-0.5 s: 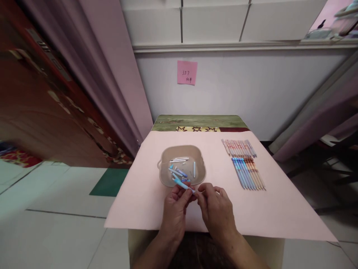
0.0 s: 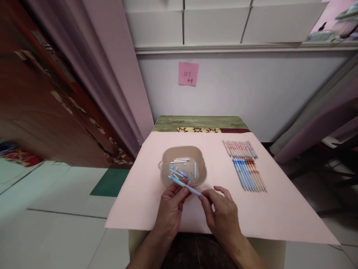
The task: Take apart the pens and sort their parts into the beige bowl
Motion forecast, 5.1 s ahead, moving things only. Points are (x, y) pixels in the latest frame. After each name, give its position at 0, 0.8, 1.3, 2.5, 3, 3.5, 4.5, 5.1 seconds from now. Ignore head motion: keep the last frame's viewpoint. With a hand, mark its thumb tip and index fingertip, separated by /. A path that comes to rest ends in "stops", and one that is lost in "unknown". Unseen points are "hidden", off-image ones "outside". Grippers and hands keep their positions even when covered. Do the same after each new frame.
light blue pen with turquoise top: (189, 188) (190, 191) (190, 192) (195, 185) (201, 179) (199, 180) (195, 186) (223, 167)
small turquoise pen cap: hidden hidden hidden hidden hidden (181, 171) (182, 176) (217, 154)
left hand: (188, 188)/(186, 180) (189, 189)/(186, 180) (190, 189)/(191, 188) (183, 180)/(181, 175) (179, 164)/(178, 163) (178, 168)/(180, 167) (182, 175)/(182, 168) (172, 179)/(166, 169)
right hand: (204, 196)/(202, 199) (196, 201)/(196, 201) (199, 201)/(195, 195) (199, 199)/(197, 197) (204, 194)/(202, 195) (206, 190)/(203, 186) (207, 197)/(204, 191) (229, 180)/(228, 181)

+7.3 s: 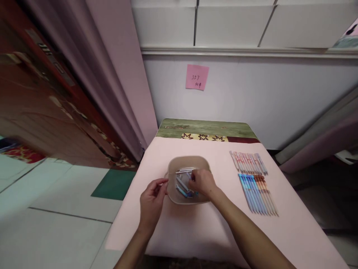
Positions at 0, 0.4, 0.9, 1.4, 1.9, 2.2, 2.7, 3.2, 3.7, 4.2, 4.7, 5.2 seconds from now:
periwinkle blue upper pen barrel: (180, 183) (172, 181) (161, 179) (163, 180) (169, 175) (170, 175) (161, 181) (170, 179) (185, 182) (183, 189) (168, 184) (177, 188)
left hand: (167, 184)/(168, 181) (188, 191)/(193, 180) (164, 180)/(164, 176) (162, 182)/(163, 179) (168, 176)/(170, 174) (168, 175)/(170, 174) (159, 180)/(161, 180) (166, 180)/(168, 179) (184, 184)/(185, 181) (182, 191)/(185, 191) (165, 186)/(167, 184) (173, 189)/(175, 187)
right hand: (193, 180)/(193, 180) (193, 185)/(192, 187) (197, 182)/(195, 183) (192, 190)/(191, 189) (197, 174)/(197, 173) (191, 176)/(189, 176) (181, 175)/(183, 175) (185, 175)/(184, 175) (196, 188)/(197, 187) (194, 195)/(199, 192) (198, 182)/(198, 182) (193, 181)/(193, 181)

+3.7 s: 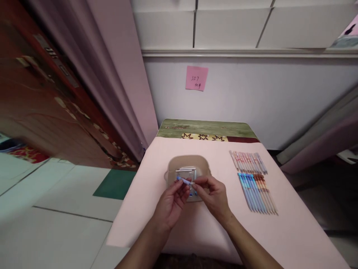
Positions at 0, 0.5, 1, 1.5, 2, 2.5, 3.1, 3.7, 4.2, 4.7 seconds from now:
periwinkle blue upper pen barrel: (184, 181) (182, 188) (166, 183) (174, 187) (181, 185) (180, 187) (173, 183) (163, 183) (174, 182) (163, 182)
pale blue lower pen barrel: (194, 180) (194, 180) (194, 180) (194, 180) (194, 180) (194, 180) (194, 180) (195, 183) (195, 187) hidden
left hand: (182, 181)/(183, 179) (181, 189)/(183, 188) (165, 183)/(166, 182) (172, 187)/(174, 185) (178, 184)/(180, 183) (182, 187)/(182, 187) (171, 184)/(173, 182) (163, 185)/(165, 181) (174, 184)/(175, 182) (162, 184)/(163, 182)
right hand: (194, 185)/(195, 185) (192, 192)/(197, 189) (197, 180)/(197, 181) (192, 180)/(192, 180) (187, 190)/(189, 191) (185, 194)/(188, 193) (203, 175)/(201, 176) (198, 176)/(198, 173) (198, 188)/(194, 186) (196, 178)/(197, 179)

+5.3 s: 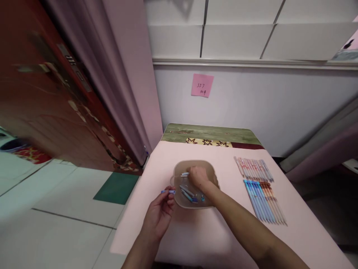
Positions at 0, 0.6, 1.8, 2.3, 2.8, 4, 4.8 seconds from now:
periwinkle blue upper pen barrel: (168, 192) (175, 193) (184, 204) (192, 210) (198, 207) (200, 209) (204, 215)
pale blue lower pen barrel: hidden (195, 170) (229, 214) (232, 223) (237, 215) (232, 234) (223, 227)
white pen refill: hidden (187, 170) (197, 199) (207, 208) (230, 203) (213, 219) hidden
left hand: (169, 193)/(169, 187) (178, 190)/(178, 188) (190, 197)/(191, 195) (201, 205)/(199, 204) (200, 208)/(201, 203) (206, 215)/(204, 210) (210, 218)/(208, 211)
right hand: (191, 174)/(191, 174) (193, 176)/(193, 177) (231, 215)/(223, 210) (230, 224)/(226, 221) (239, 222)/(234, 214) (229, 234)/(228, 229) (228, 230)/(222, 227)

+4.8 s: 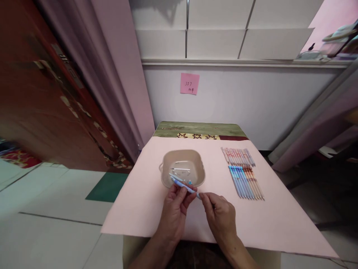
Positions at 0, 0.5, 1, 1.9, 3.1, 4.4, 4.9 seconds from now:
periwinkle blue upper pen barrel: (182, 185) (180, 185) (180, 185) (182, 186) (180, 189) (157, 185) (151, 174)
pale blue lower pen barrel: (199, 195) (197, 196) (196, 197) (196, 202) (190, 203) (171, 202) (166, 188)
left hand: (187, 187)/(186, 183) (185, 186)/(183, 182) (185, 188)/(184, 183) (190, 190)/(189, 190) (187, 194)/(187, 195) (161, 187)/(162, 184) (156, 175)/(157, 173)
right hand: (202, 196)/(199, 197) (204, 199)/(202, 209) (203, 201)/(203, 211) (196, 206)/(198, 211) (192, 209)/(193, 214) (185, 176)/(181, 178) (186, 166)/(184, 172)

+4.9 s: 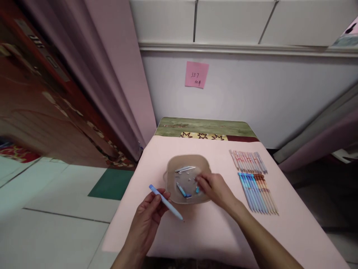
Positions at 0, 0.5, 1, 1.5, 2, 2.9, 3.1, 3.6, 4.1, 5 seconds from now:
periwinkle blue upper pen barrel: (157, 193) (173, 197) (182, 176) (179, 172) (180, 171) (173, 173) (179, 172) (181, 172) (182, 174) (185, 173)
pale blue lower pen barrel: (175, 211) (190, 222) (193, 188) (194, 183) (191, 179) (200, 171) (207, 172) (198, 176) (203, 175) (195, 187)
white pen refill: hidden hidden hidden hidden hidden (193, 165) (207, 158) (195, 163) (200, 165) hidden
left hand: (163, 195)/(164, 190) (180, 202)/(180, 199) (188, 180)/(187, 176) (184, 172)/(183, 171) (185, 171)/(184, 170) (179, 174)/(178, 171) (184, 178)/(183, 174) (187, 177)/(186, 173) (186, 180)/(184, 174) (191, 179)/(191, 175)
right hand: (197, 180)/(194, 187) (191, 210)/(181, 227) (194, 190)/(190, 195) (194, 177)/(192, 191) (193, 178)/(193, 187) (202, 174)/(202, 178) (208, 170)/(203, 174) (201, 174)/(196, 175) (203, 176)/(203, 180) (193, 176)/(191, 183)

